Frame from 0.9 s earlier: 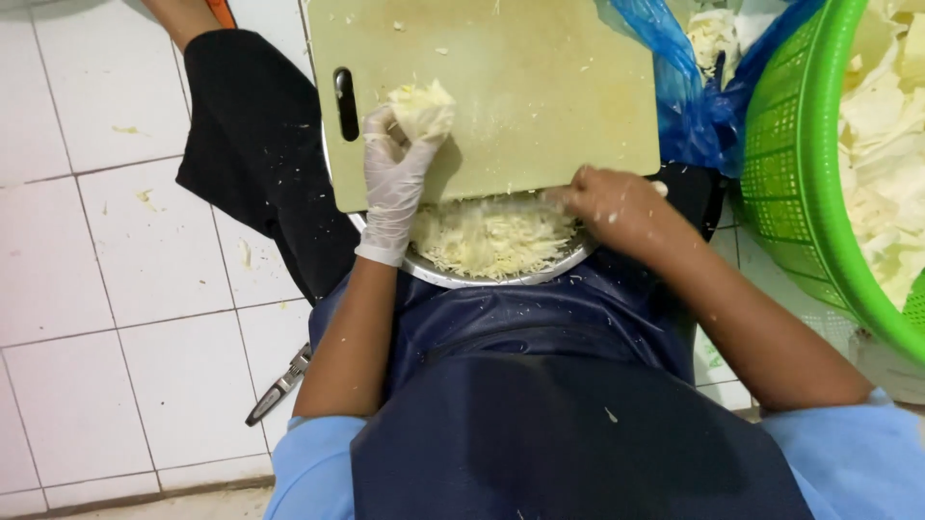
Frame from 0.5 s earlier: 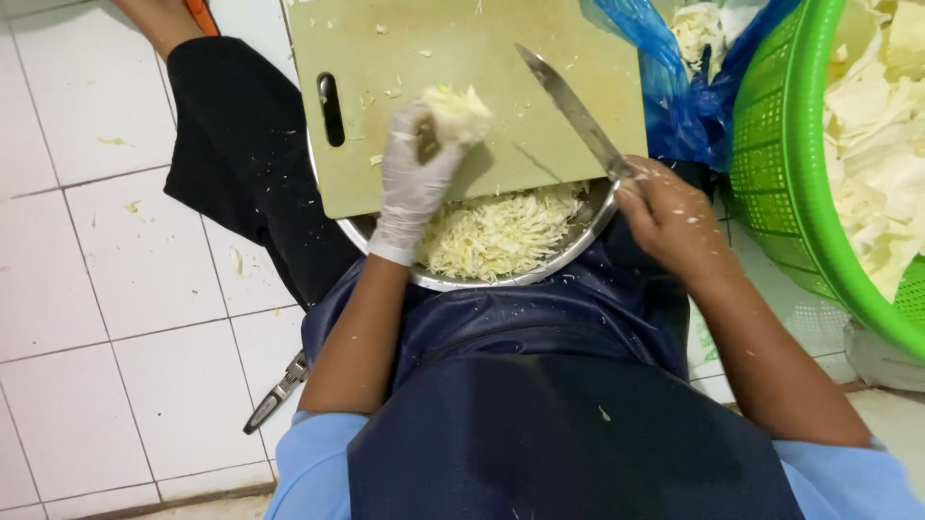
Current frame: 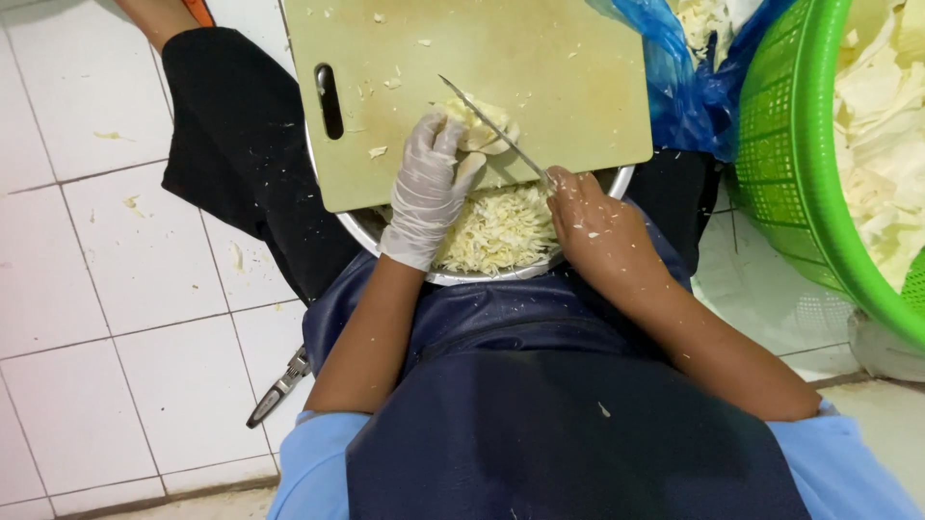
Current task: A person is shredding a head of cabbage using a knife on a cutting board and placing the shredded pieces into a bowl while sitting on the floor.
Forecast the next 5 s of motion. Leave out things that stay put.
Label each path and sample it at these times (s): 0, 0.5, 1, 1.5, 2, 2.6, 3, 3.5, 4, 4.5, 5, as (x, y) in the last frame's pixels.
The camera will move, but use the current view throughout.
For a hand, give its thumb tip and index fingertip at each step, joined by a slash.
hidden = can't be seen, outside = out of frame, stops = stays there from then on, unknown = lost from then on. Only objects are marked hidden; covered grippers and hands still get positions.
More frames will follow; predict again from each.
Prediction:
kitchen knife: (513, 146) (514, 132) (511, 123) (494, 123) (501, 132) (488, 123) (494, 133) (488, 123) (483, 129) (491, 124) (511, 125)
cabbage chunk: (476, 126) (474, 124) (473, 127) (471, 127) (469, 129) (465, 129) (466, 133) (459, 127) (455, 126) (458, 123) (456, 130)
left hand: (482, 156)/(463, 126) (486, 142)/(458, 113) (493, 152)/(470, 123) (495, 155)/(470, 126) (492, 153)/(465, 125) (491, 152)/(463, 127) (488, 156)/(463, 130) (479, 153)/(460, 137) (481, 150)/(462, 136) (483, 163)/(459, 133) (476, 168)/(451, 142)
right hand: (551, 201)/(555, 173) (559, 190)/(557, 165) (545, 181)/(552, 149) (533, 174)/(529, 144) (539, 188)/(544, 157) (513, 171)/(522, 157) (530, 191)/(534, 154) (516, 183)/(524, 146) (525, 182)/(526, 159) (520, 169)/(535, 136) (551, 170)/(556, 143)

